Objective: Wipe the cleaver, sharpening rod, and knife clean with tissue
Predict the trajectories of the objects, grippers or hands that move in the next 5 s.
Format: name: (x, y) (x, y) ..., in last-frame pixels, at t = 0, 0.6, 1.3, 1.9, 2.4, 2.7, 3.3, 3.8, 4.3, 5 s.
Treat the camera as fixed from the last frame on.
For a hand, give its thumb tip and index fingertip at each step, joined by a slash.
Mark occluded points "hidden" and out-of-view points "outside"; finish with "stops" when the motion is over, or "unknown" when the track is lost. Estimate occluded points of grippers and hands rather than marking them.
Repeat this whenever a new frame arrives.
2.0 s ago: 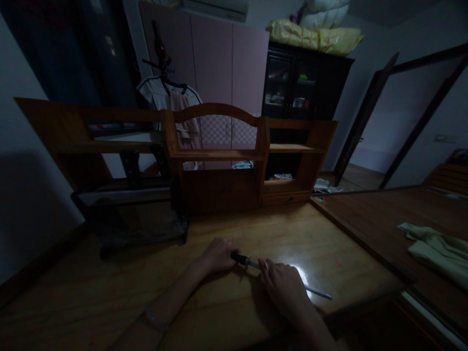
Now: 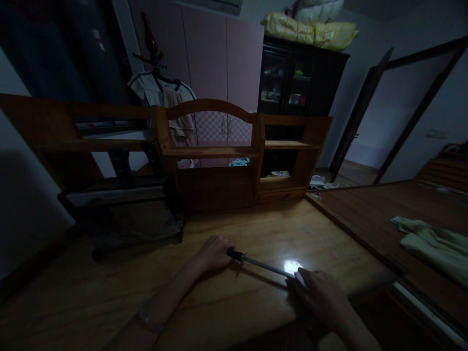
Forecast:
sharpening rod with black handle: (263, 265) (264, 260) (255, 256) (261, 262) (260, 253) (260, 251) (262, 258) (263, 261) (279, 265) (262, 265)
white tissue: (300, 279) (317, 272) (297, 268) (297, 268) (285, 261) (283, 257) (311, 248) (300, 234) hidden hidden
left hand: (232, 254)/(233, 257) (234, 253)/(230, 256) (232, 252)/(228, 255) (231, 252)/(227, 254) (231, 251)/(228, 254) (233, 250)/(229, 254) (228, 253)/(226, 255) (232, 252)/(229, 254) (224, 250)/(226, 250) (230, 254)/(233, 254)
right hand: (294, 279)/(301, 285) (308, 276)/(316, 280) (266, 236)/(259, 232) (299, 239)/(299, 231) (284, 278)/(277, 257) (289, 265)/(277, 244) (324, 235)/(301, 235) (308, 227)/(295, 225) (243, 247)/(240, 244) (272, 266)/(271, 271)

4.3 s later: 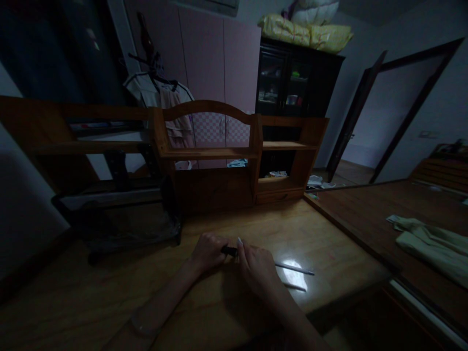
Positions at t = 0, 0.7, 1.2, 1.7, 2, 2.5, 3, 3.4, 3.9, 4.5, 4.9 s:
sharpening rod with black handle: (278, 265) (261, 266) (266, 268) (274, 247) (274, 256) (252, 265) (275, 268) (279, 269) (278, 268) (250, 270) (261, 271)
white tissue: hidden hidden hidden (353, 249) (274, 232) (254, 264) (283, 272) (315, 275) (342, 232) (258, 275) (270, 282)
left hand: (223, 251)/(225, 252) (229, 255)/(231, 255) (226, 254)/(228, 255) (256, 269)/(245, 275) (253, 276)/(242, 280) (251, 280)/(238, 283) (250, 285)/(241, 288) (250, 287)/(240, 289) (252, 286)/(241, 287) (251, 285)/(241, 286) (252, 289)/(246, 289)
right hand: (242, 249)/(239, 245) (271, 267)/(270, 272) (310, 287)/(301, 280) (369, 242)/(357, 240) (278, 235)/(271, 232) (262, 257)/(264, 266) (289, 260)/(292, 272) (314, 261)/(318, 276) (341, 230)/(337, 231) (263, 264)/(262, 272) (273, 264)/(274, 274)

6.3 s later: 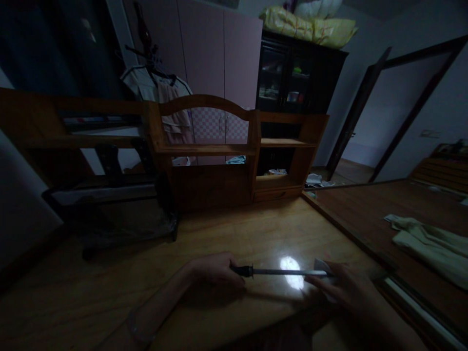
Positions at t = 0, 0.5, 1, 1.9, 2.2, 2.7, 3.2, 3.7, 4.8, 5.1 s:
sharpening rod with black handle: (275, 272) (275, 272) (274, 270) (273, 267) (273, 267) (253, 274) (255, 272) (255, 275) (263, 274) (255, 274)
white tissue: (324, 272) (326, 274) (328, 276) (324, 272) (286, 265) (259, 273) (262, 274) (260, 277) (273, 280) (263, 279)

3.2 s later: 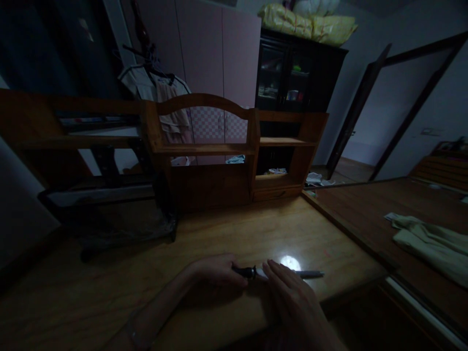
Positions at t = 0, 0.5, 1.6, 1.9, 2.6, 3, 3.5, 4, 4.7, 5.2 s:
white tissue: (262, 274) (260, 277) (273, 280) (262, 280) (261, 279) (262, 279) (265, 276) stops
right hand: (282, 287)/(266, 267) (277, 296)/(258, 272) (292, 296)/(272, 274) (283, 295)/(262, 274) (282, 295)/(260, 273) (284, 294)/(261, 272) (288, 292)/(267, 271) (287, 291)/(265, 270) stops

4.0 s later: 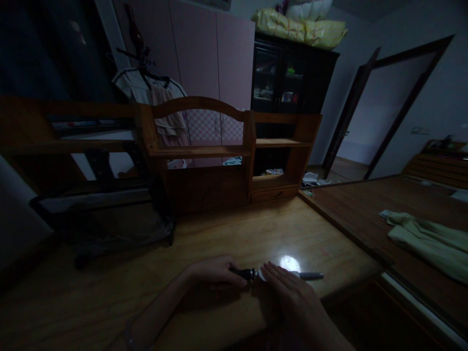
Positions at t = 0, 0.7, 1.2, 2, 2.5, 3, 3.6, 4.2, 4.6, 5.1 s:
sharpening rod with black handle: (256, 273) (254, 274) (254, 274) (253, 274) (270, 274) (254, 275) (268, 274) (271, 274) stops
white tissue: (263, 275) (261, 275) (261, 275) (260, 275) (280, 272) (259, 275) (278, 276) (293, 274) (296, 276) (301, 275)
right hand: (285, 291)/(263, 270) (283, 292)/(261, 271) (284, 292)/(261, 271) (282, 294)/(260, 271) (300, 288)/(278, 267) (276, 298)/(257, 269) (296, 296)/(279, 271) (316, 291)/(297, 270) (322, 297)/(300, 274) (325, 294)/(301, 270)

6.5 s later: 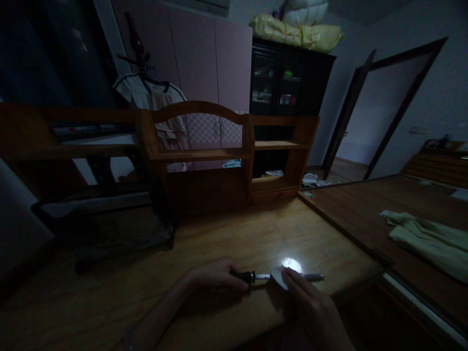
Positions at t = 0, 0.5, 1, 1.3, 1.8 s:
white tissue: (280, 277) (297, 276) stops
right hand: (305, 297)/(284, 274) (320, 294)/(299, 272) (312, 290)/(299, 271) stops

